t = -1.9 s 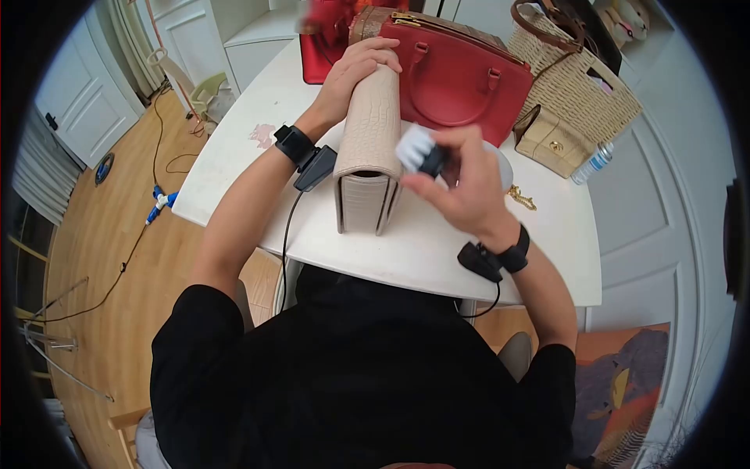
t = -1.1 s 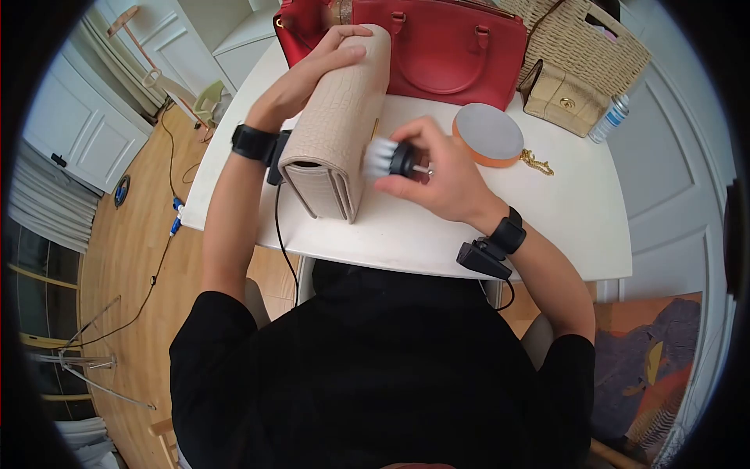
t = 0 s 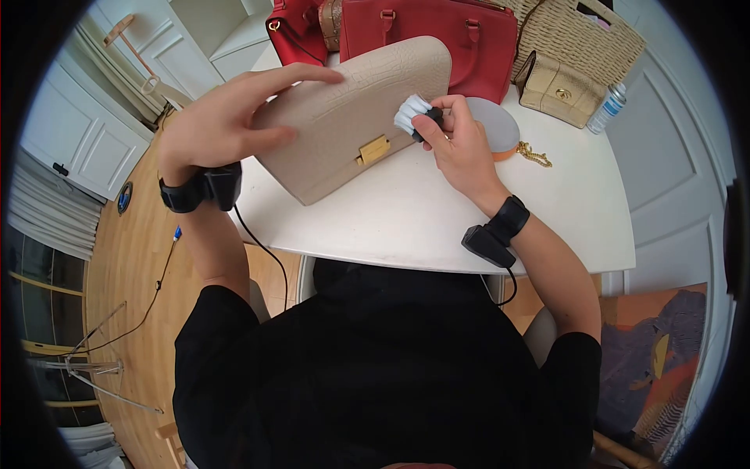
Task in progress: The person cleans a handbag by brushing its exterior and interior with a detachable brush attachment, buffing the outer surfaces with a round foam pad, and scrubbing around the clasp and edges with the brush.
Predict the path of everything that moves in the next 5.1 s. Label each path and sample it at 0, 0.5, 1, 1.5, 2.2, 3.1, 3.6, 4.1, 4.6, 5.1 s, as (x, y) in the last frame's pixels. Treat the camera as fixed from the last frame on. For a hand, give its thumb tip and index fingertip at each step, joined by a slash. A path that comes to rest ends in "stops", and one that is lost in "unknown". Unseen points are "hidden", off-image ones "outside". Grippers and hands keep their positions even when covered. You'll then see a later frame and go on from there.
beige crocodile-pattern handbag: (352, 117) (367, 111) (357, 112) (354, 110) hidden (357, 108) stops
round brush attachment with white bristles: (418, 118) (401, 132) (389, 142) (395, 143) (401, 127) (400, 133) (395, 148) (394, 144) (390, 141) (388, 133)
left hand: (280, 141)/(335, 78) (363, 98)/(353, 42) (349, 93)/(329, 59) (352, 88)/(326, 57) unknown
right hand: (409, 118)/(430, 113) (386, 147)/(412, 129) (379, 165)/(399, 132) (390, 168)/(400, 131) (394, 150)/(409, 123) (397, 148)/(412, 125) (391, 163)/(402, 138) (387, 163)/(396, 130) (385, 163)/(399, 127) (380, 154)/(398, 118)

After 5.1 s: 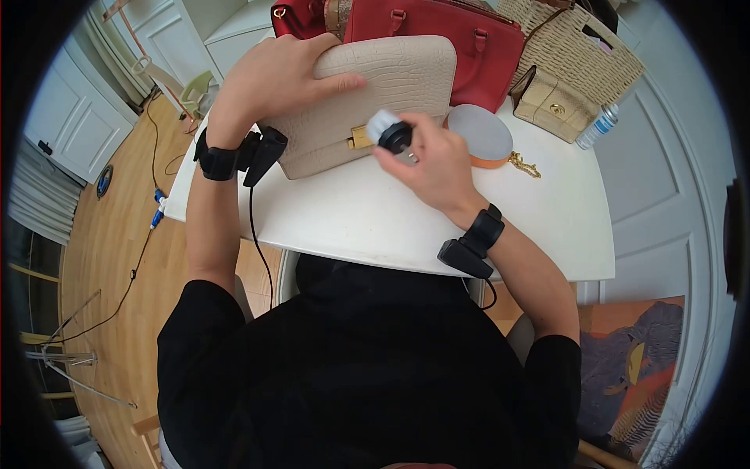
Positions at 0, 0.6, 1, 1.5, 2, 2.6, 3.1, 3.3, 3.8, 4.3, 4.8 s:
round brush attachment with white bristles: (389, 132) (437, 98) (447, 85) (467, 75) (438, 113) (434, 105) (460, 105) (454, 113) (438, 135) (420, 131) (421, 117)
left hand: (362, 84)/(334, 51) (362, 85)/(333, 51) (363, 86)/(333, 49) (362, 87)/(335, 47) (358, 82)/(329, 44) (355, 86)/(336, 44) (318, 94)/(350, 48) (344, 78)/(373, 50) (365, 56)/(373, 63) (343, 42)/(336, 52) (342, 42)/(335, 50)
right hand: (379, 153)/(401, 118) (417, 117)/(443, 92) (436, 98)/(460, 71) (457, 86)/(479, 67) (428, 119)/(448, 111) (423, 116)/(445, 106) (459, 99)/(453, 103) (452, 103)/(446, 102) (434, 149)/(455, 106) (405, 150)/(425, 124) (407, 138)/(429, 108)

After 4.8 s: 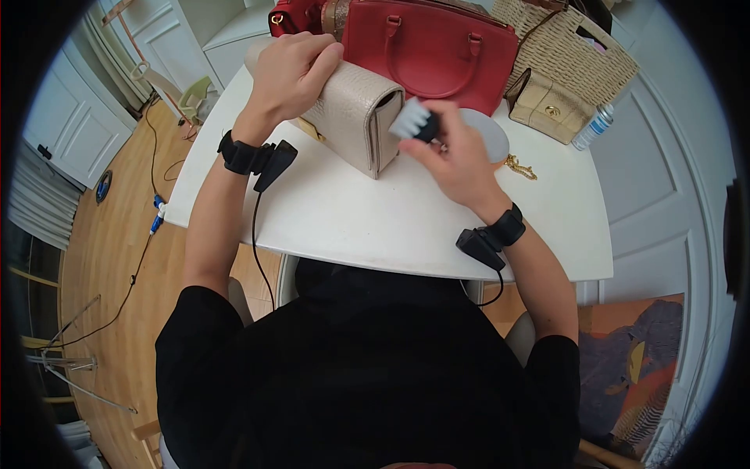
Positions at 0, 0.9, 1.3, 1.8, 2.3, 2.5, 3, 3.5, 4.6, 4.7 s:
beige crocodile-pattern handbag: (342, 108) (341, 107) (339, 116) (340, 124) (336, 119) (343, 119) (357, 125) (367, 124) (361, 116) (358, 116)
round brush attachment with white bristles: (416, 122) (400, 165) (436, 118) (398, 145) (390, 148) (371, 185) (398, 134) (431, 111) (456, 99) (470, 95)
left hand: (337, 49)/(332, 57) (345, 49)/(336, 55) (332, 61)/(332, 67) (350, 81)/(367, 81) (346, 90)/(380, 48) (351, 98)/(385, 56) (339, 121)/(379, 67) (344, 134)/(375, 66) (292, 114)/(344, 51) (287, 113)/(342, 52)
right hand: (403, 143)/(424, 113) (389, 184)/(409, 151) (416, 135)/(432, 119) (390, 173)/(405, 116) (382, 178)/(389, 139) (373, 204)/(373, 161) (385, 168)/(407, 121) (407, 136)/(442, 102) (440, 114)/(460, 101) (456, 100)/(473, 92)

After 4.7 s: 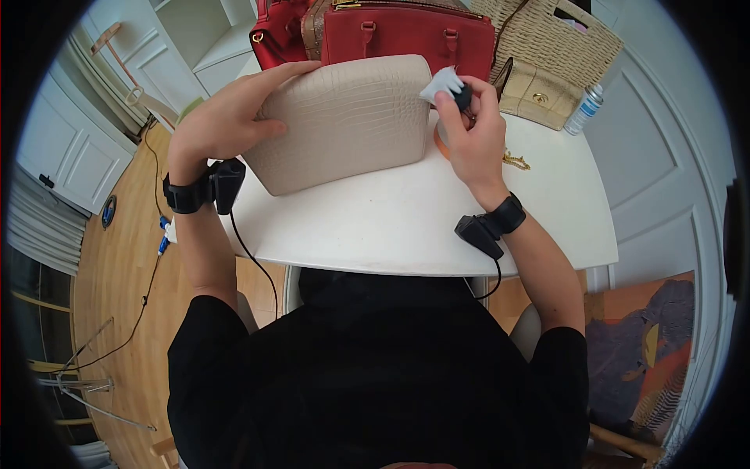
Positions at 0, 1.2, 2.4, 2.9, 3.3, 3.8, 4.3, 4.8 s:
beige crocodile-pattern handbag: (340, 124) (318, 138) (319, 138) (318, 139) (318, 140) (319, 140) (319, 143) (313, 141)
round brush attachment with white bristles: (448, 90) (406, 118) (408, 122) (423, 121) (422, 141) (400, 144) (400, 142) (394, 145)
left hand: (272, 128)/(318, 64) (322, 71)/(312, 81) (320, 72)/(314, 81) (316, 79)/(314, 85) (317, 76)/(315, 84) (317, 79)/(316, 85) (351, 112)/(356, 100) (342, 148)/(359, 108)
right hand: (434, 97)/(452, 87) (393, 138)/(408, 106) (394, 135)/(414, 108) (399, 137)/(405, 117) (397, 164)/(410, 123) (374, 170)/(396, 126) (379, 161)/(386, 123) (378, 168)/(382, 121)

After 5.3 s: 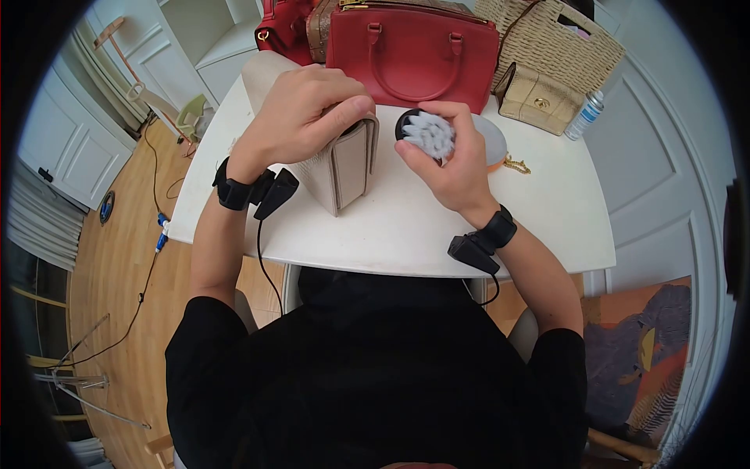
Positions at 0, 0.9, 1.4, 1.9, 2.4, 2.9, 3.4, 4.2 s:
beige crocodile-pattern handbag: (321, 141) (311, 142) (312, 142) (311, 141) (304, 144) (320, 140) (321, 134) (352, 131)
round brush attachment with white bristles: (425, 135) (394, 159) (394, 145) (406, 129) (388, 186) (405, 128) (397, 134) (401, 127)
left hand: (359, 104)/(357, 112) (366, 94)/(361, 101) (367, 95)/(362, 101) (365, 92)/(361, 98) (367, 90)/(357, 98) (360, 109)/(355, 113) (340, 120)/(340, 112) (328, 134)/(360, 74)
right hand: (399, 148)/(421, 108) (379, 176)/(389, 148) (380, 168)/(400, 130) (384, 153)/(403, 118) (379, 202)/(388, 171) (392, 140)/(407, 116) (386, 149)/(398, 120) (388, 151)/(413, 117)

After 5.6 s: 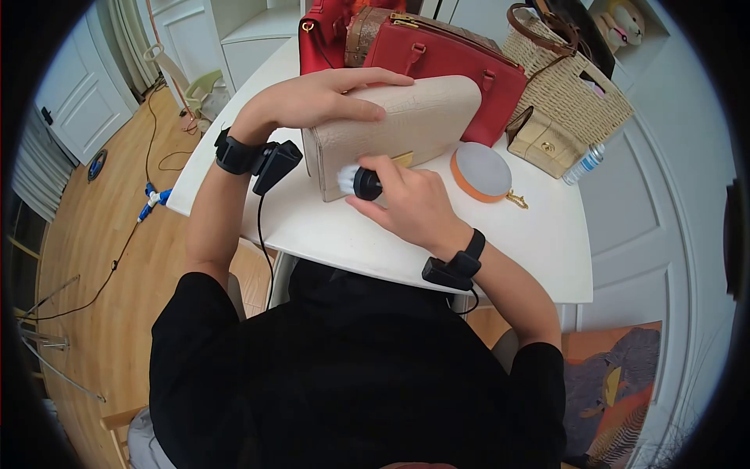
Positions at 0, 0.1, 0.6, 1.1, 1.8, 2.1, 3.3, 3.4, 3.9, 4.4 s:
round brush attachment with white bristles: (360, 182) (361, 205) (355, 205) (336, 160) (362, 176) (389, 138) (441, 134) (446, 129) (466, 121) (487, 129)
left hand: (380, 114)/(409, 84) (381, 115)/(409, 83) (380, 115)/(405, 80) (378, 99)/(401, 77) (371, 89)/(388, 75) (372, 103)/(389, 78) (402, 122)/(370, 85) (401, 119)/(367, 83) (393, 116)/(369, 76) (390, 115)/(367, 77)
right hand: (356, 204)/(364, 168) (357, 216)/(360, 182) (353, 211)/(354, 181) (337, 189)/(333, 156) (364, 194)/(362, 169) (380, 166)/(387, 134) (427, 157)/(438, 130) (435, 150)/(444, 124) (456, 138)/(465, 115) (471, 149)/(484, 124)

